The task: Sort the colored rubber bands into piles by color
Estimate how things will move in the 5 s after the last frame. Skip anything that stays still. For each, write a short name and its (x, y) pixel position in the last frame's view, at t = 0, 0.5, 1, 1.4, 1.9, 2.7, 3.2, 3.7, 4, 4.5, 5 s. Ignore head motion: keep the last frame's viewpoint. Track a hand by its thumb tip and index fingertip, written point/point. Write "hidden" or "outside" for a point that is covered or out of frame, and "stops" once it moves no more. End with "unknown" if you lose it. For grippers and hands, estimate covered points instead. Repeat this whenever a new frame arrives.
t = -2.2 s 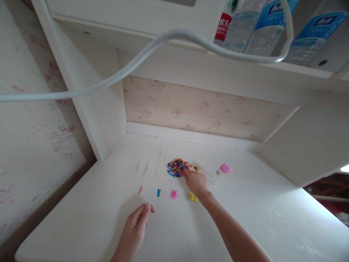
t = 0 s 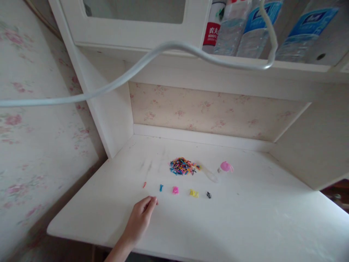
pink rubber band: hidden hidden hidden hidden hidden hidden (185, 168) (172, 182) (175, 191) (178, 188) (177, 188)
left hand: (156, 199)/(157, 208) (159, 201)/(159, 212) (164, 204)/(161, 217) (177, 178)/(175, 185) (188, 169)/(186, 169) (187, 171)/(186, 171) (186, 168)/(184, 169) (172, 183)/(172, 182) (172, 195)/(174, 191) (176, 191)/(177, 187) (176, 192)/(176, 189)

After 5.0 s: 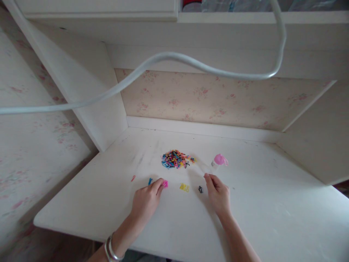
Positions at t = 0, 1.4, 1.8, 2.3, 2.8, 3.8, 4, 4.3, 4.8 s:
left hand: (162, 186)/(164, 183) (155, 201)/(159, 199) (153, 202)/(158, 203) (152, 202)/(157, 203) (152, 203)/(157, 204) (154, 203)/(158, 205) (156, 204)/(159, 207) (166, 178)/(169, 181) (173, 165)/(174, 166)
right hand: (207, 175)/(204, 179) (185, 177)/(183, 178) (178, 168)/(179, 170) (178, 167)/(179, 170) (181, 167)/(180, 172) (180, 209)/(177, 214) (189, 219)/(186, 220) (186, 218)/(183, 219) (186, 220)/(183, 222)

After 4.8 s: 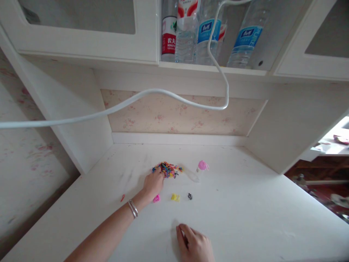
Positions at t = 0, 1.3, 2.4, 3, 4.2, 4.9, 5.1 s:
black rubber band: hidden hidden (160, 180) (160, 177) (188, 193) hidden hidden
left hand: (163, 177)/(164, 178) (161, 178)/(163, 176) (156, 178)/(162, 177) (160, 178)/(160, 180) (187, 186)/(183, 192) (120, 223)/(121, 227) (125, 222)/(127, 224)
right hand: (179, 227)/(177, 232) (180, 228)/(178, 235) (180, 229)/(178, 235) (180, 229)/(178, 237) (182, 230)/(180, 239) (175, 227)/(173, 235) (167, 204)/(166, 210)

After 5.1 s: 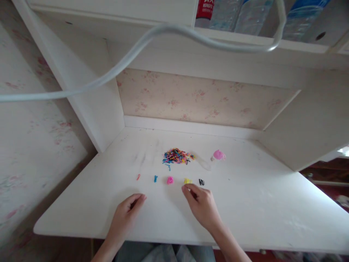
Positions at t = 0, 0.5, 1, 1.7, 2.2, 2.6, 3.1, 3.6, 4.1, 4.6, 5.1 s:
blue rubber band: (168, 167) (169, 168) (160, 175) (156, 179) (156, 179) hidden hidden hidden hidden hidden hidden
blue rubber band: hidden hidden hidden (167, 164) (167, 164) (167, 164) (167, 164) (167, 164) (164, 165) (152, 178) hidden
left hand: (145, 198)/(145, 200) (140, 200)/(140, 209) (141, 201)/(143, 208) (146, 200)/(146, 208) (156, 186)/(149, 186) (157, 181)/(154, 181) (157, 180)/(154, 180) (171, 166)/(166, 168) (162, 166)/(162, 169) (149, 180)/(150, 183) (144, 195)/(148, 190)
right hand: (185, 187)/(182, 192) (171, 168)/(172, 170) (162, 178)/(163, 182) (162, 187)/(158, 191) (178, 209)/(174, 213) (177, 211)/(175, 220) (177, 211)/(174, 218) (177, 209)/(174, 216) (176, 208)/(173, 213) unknown

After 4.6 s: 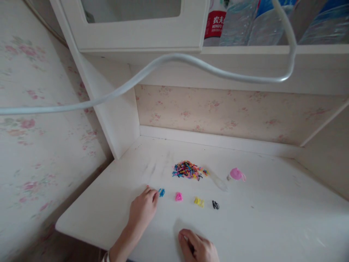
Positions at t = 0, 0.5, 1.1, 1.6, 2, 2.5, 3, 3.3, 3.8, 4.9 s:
blue rubber band: hidden hidden hidden (175, 172) (180, 168) (163, 180) (156, 190) (156, 190) hidden hidden
left hand: (156, 192)/(157, 196) (150, 208)/(154, 204) (150, 208)/(156, 207) (151, 207)/(156, 207) (151, 208)/(156, 207) (151, 207)/(157, 206) (151, 208)/(157, 206) (152, 206)/(156, 203) (162, 201)/(159, 192) (169, 173)/(169, 173)

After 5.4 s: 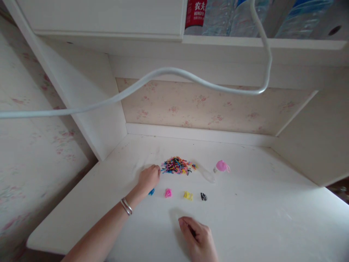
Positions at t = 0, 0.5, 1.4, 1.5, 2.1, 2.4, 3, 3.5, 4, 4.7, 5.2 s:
blue rubber band: (161, 170) (149, 178) hidden hidden hidden hidden hidden hidden hidden hidden hidden
blue rubber band: hidden hidden hidden hidden hidden (162, 171) (172, 171) (151, 185) hidden hidden hidden
left hand: (159, 171)/(159, 172) (145, 181)/(146, 183) (142, 208)/(145, 207) (144, 210)/(147, 209) (142, 208)/(146, 208) (142, 207)/(146, 207) (143, 207)/(147, 207) (143, 207)/(147, 209) (144, 209)/(148, 207) (169, 174)/(169, 172) (168, 169)/(168, 169)
right hand: (182, 221)/(178, 227) (181, 221)/(178, 226) (179, 221)/(177, 228) (178, 221)/(176, 228) (164, 178)/(166, 182) (163, 173)/(166, 175) (174, 171)/(173, 176) (157, 187)/(157, 191) (159, 209)/(156, 218) (190, 225)/(185, 226) (191, 226)/(184, 228)

